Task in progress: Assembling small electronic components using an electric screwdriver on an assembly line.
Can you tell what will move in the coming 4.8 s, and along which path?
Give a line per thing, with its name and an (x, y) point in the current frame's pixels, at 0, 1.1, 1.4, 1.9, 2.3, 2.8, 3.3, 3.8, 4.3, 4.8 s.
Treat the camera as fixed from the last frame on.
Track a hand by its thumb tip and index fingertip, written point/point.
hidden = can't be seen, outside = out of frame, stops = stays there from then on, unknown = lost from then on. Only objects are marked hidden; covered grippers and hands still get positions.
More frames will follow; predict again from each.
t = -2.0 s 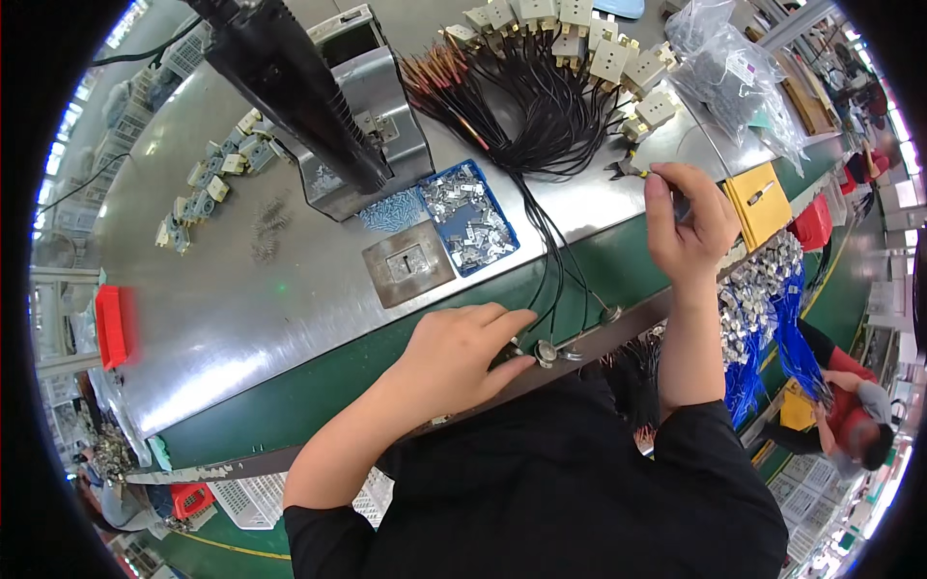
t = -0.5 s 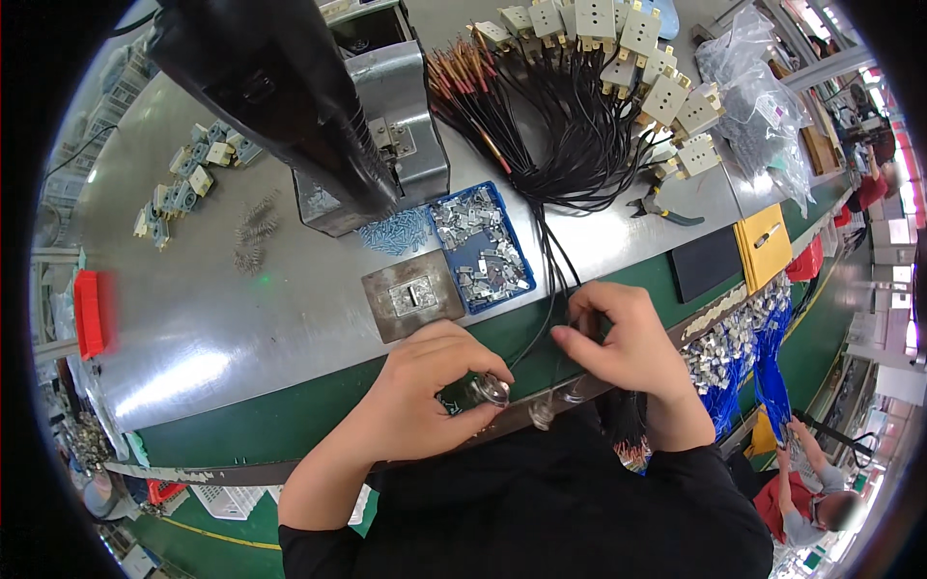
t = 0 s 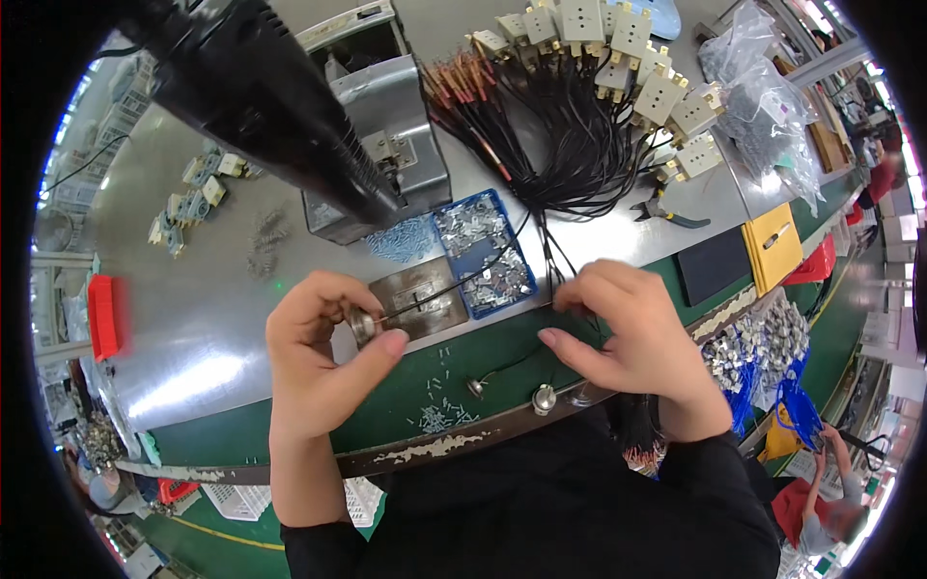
round metal thermostat capsule with black lead: (362, 327) (422, 314) (440, 309) (435, 353) (433, 346) (388, 318) (368, 281) (374, 318) (392, 299) (410, 279)
left hand: (385, 318)/(358, 298) (425, 316)/(442, 290) (435, 315)/(465, 278) (447, 398)/(432, 338) (462, 380)/(417, 338) (395, 311)/(388, 302) (346, 274)/(346, 259) (337, 286)/(368, 309) (297, 268)/(325, 254) (396, 287)/(397, 259)
right hand: (554, 337)/(569, 309) (463, 309)/(447, 291) (468, 309)/(462, 287) (465, 340)/(468, 322) (455, 331)/(461, 313) (431, 307)/(438, 289) (437, 313)/(413, 286) (449, 316)/(421, 305) (423, 319)/(412, 306) (470, 297)/(417, 254)

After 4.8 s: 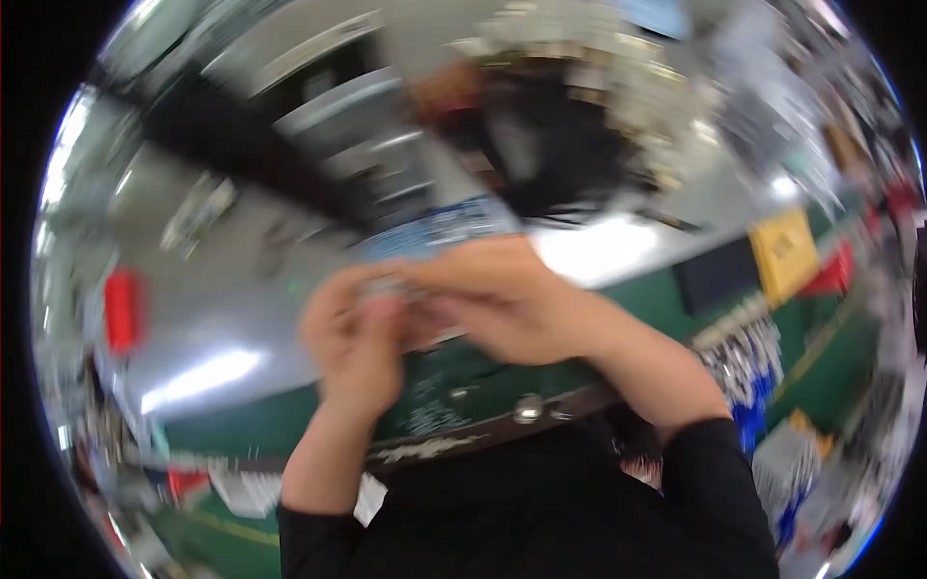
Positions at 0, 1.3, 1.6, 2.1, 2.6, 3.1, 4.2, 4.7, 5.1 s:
round metal thermostat capsule with black lead: (385, 291) (456, 303) (449, 304) (460, 299) (466, 291) (490, 300) (485, 291) (450, 279) (407, 306)
grey and cream thermostat switch body: hidden (244, 309) (267, 332) (406, 308) (405, 310) (405, 310) (405, 310) (408, 312) (395, 310)
left hand: (375, 298)/(379, 272) (254, 325)/(222, 300) (277, 350)/(242, 329) (403, 324)/(395, 296) (384, 330)/(371, 305) (268, 211)/(262, 197) (387, 313)/(381, 289) (423, 328)/(409, 304) (417, 329)/(399, 283)
right hand: (439, 308)/(385, 268) (509, 282)/(505, 273) (499, 265)/(480, 253) (502, 271)/(486, 267) (498, 268)/(486, 261) (513, 278)/(494, 272) (503, 302)/(516, 288) (473, 284)/(472, 265) (448, 296)/(438, 285)

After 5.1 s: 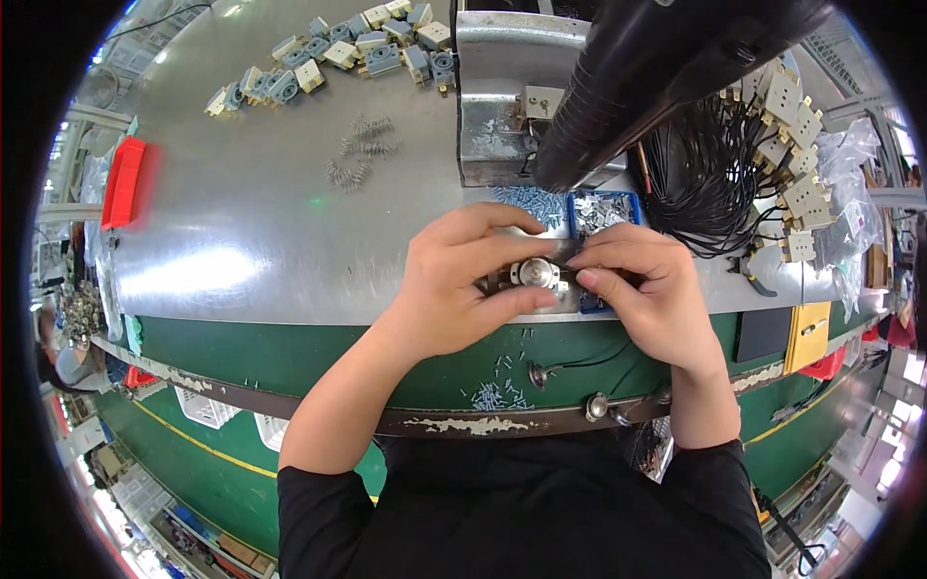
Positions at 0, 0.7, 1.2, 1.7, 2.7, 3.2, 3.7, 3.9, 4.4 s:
black electric screwdriver: (652, 75) (652, 75) (652, 75) (652, 75) (652, 75) (652, 75) (718, 69) (724, 38) (720, 23)
left hand: (541, 303)/(541, 247) (540, 303)/(546, 261) (541, 300)/(547, 260) (546, 297)/(551, 256) (546, 301)/(534, 262) (544, 296)/(551, 252) (550, 294)/(559, 261) stops
right hand: (588, 279)/(580, 264) (580, 282)/(574, 268) (598, 267)/(574, 258) (598, 252)/(586, 229) (576, 259)/(561, 234) (573, 259)/(564, 227) (841, 126)/outside unknown

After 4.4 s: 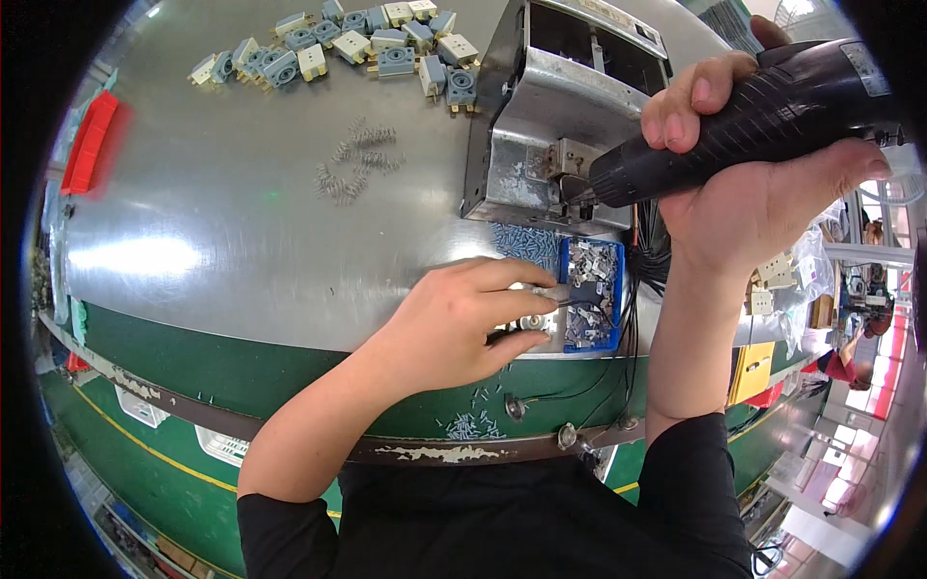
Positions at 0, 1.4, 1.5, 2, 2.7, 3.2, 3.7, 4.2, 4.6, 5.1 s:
black electric screwdriver: (753, 123) (728, 329) (717, 339) (721, 351) (756, 123) (752, 110) (777, 193) (748, 243) (747, 257) (754, 264)
left hand: (536, 340)/(548, 308) (533, 335)/(548, 302) (533, 333)/(544, 302) (541, 333)/(549, 305) (539, 340)/(546, 308) (537, 338)/(548, 307) (537, 325)/(536, 278) (534, 317)/(533, 300) (532, 319)/(533, 302) (534, 320)/(541, 302)
right hand: (898, 199)/(728, 8) (807, 460)/(728, 209) (794, 470)/(722, 249) (775, 475)/(704, 259) (900, 185)/(755, 27) (884, 164)/(720, 17) (914, 326)/(768, 42) (893, 331)/(710, 58) (893, 385)/(732, 66) (884, 429)/(726, 71)

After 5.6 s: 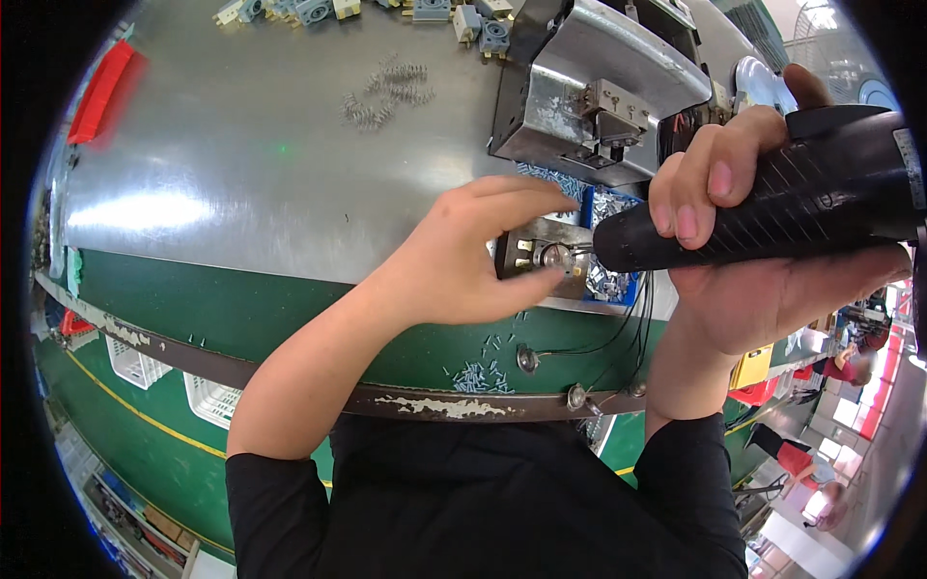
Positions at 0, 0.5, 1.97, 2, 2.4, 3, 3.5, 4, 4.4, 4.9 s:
round metal thermostat capsule with black lead: (556, 258) (557, 260) (551, 262) (550, 261) (515, 260) (499, 223) (518, 276) hidden hidden hidden
grey and cream thermostat switch body: (542, 256) (540, 261) (531, 260) (532, 261) (516, 259) (493, 220) (512, 275) (782, 258) (779, 283) (779, 283)
black electric screwdriver: (768, 195) (718, 195) (733, 29) (730, 27) (739, 105) stops
round metal thermostat capsule with black lead: (577, 397) (577, 397) (577, 397) (577, 397) (577, 397) (577, 397) (577, 397) (577, 397) (577, 397) (597, 420)
left hand: (555, 260)/(569, 199) (559, 279)/(557, 249) (530, 275)/(553, 242) (523, 271)/(544, 241) (505, 262)/(523, 243) (475, 216)/(469, 182) (457, 238)/(434, 182) (537, 357)/(544, 328) (536, 391)/(568, 368) (537, 379)/(562, 361)
right hand: (896, 338)/(785, 110) (857, 368)/(709, 96) (762, 121)/(701, 63) (750, 110)/(713, 38) (716, 267)/(708, 239) (526, 259)/(535, 230) (526, 290)/(551, 257) (766, 251)/(774, 259) (783, 313)/(777, 309) (644, 318)/(642, 335)

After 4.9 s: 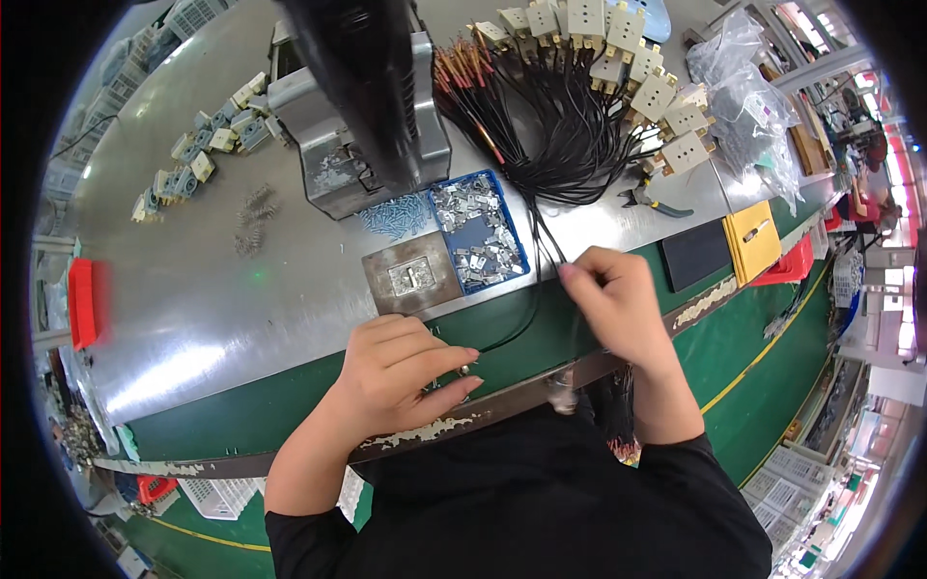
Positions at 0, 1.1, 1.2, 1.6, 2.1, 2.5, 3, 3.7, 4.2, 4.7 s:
round metal thermostat capsule with black lead: (562, 394) (335, 314) (331, 317) (334, 300) (421, 312) (392, 349) (363, 345) (341, 257) (353, 238) (384, 262)
left hand: (467, 379)/(468, 356) (321, 289)/(314, 286) (320, 295)/(311, 290) (323, 306)/(324, 281) (397, 318)/(432, 286) (431, 365)/(433, 322) (391, 336)/(375, 309) (293, 234)/(316, 225) (334, 223)/(348, 210) (358, 250)/(385, 258)
right hand: (562, 272)/(575, 288) (392, 310)/(404, 294) (397, 314)/(409, 298) (405, 312)/(413, 299) (449, 309)/(438, 295) (434, 352)/(433, 325) (420, 350)/(429, 321) (430, 277)/(382, 252) (451, 256)/(393, 245) (445, 266)/(401, 243)

